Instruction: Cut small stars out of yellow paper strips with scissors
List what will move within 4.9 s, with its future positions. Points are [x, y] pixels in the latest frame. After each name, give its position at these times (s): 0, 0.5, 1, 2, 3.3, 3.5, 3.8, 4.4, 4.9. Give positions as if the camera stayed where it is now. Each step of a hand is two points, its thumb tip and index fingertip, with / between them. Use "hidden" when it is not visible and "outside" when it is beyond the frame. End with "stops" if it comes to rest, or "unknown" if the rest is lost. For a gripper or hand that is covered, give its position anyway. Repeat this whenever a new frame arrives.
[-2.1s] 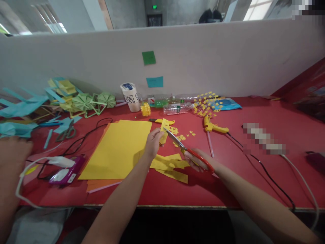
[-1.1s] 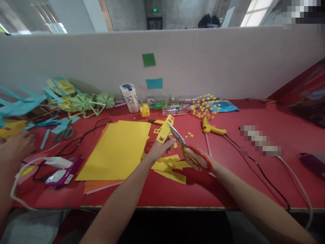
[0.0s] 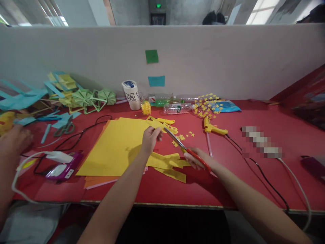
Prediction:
yellow paper strip with star cutouts: [156, 125] [157, 125] [157, 126] [157, 126] [157, 125] [157, 125] [157, 125] [157, 126] [166, 129]

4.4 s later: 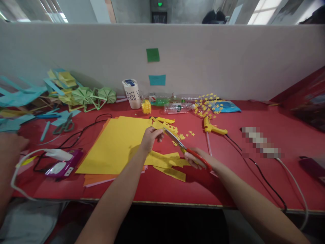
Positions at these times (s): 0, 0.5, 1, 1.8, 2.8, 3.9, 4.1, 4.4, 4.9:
yellow paper strip with star cutouts: [157, 125] [166, 128] [166, 128] [166, 128] [161, 119] [166, 121] stops

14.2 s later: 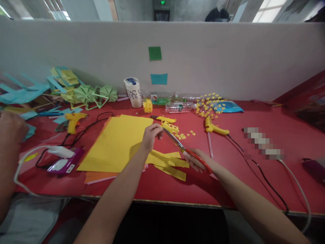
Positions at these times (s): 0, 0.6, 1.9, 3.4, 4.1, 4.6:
red-handled scissors: [183, 147] [183, 148] [183, 147] [183, 147] [185, 143] [202, 129]
yellow paper strip with star cutouts: [170, 127] [170, 127] [171, 125] [170, 124] [170, 126] [187, 139]
left hand: [162, 129]/[161, 133] [162, 128]/[161, 131] [164, 128]/[163, 131] [164, 129]/[163, 131] [163, 129]/[162, 131] [181, 141]/[179, 144]
right hand: [180, 154]/[190, 161] [180, 153]/[188, 161] [179, 153]/[187, 161] [179, 153]/[188, 160] [183, 149]/[188, 157] [191, 140]/[200, 153]

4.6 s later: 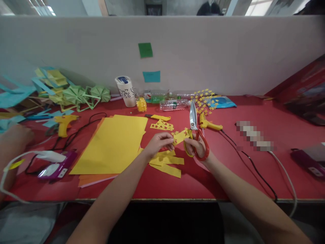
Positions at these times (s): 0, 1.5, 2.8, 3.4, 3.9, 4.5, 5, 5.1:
red-handled scissors: [194, 126] [208, 121] [177, 142] stops
yellow paper strip with star cutouts: [180, 137] [189, 133] [157, 123] stops
left hand: [174, 139]/[172, 142] [179, 128]/[179, 133] [158, 127]/[154, 130] [159, 129]/[157, 132] stops
right hand: [183, 138]/[193, 150] [196, 133]/[203, 144] [174, 151]/[183, 154] [174, 148]/[181, 155] stops

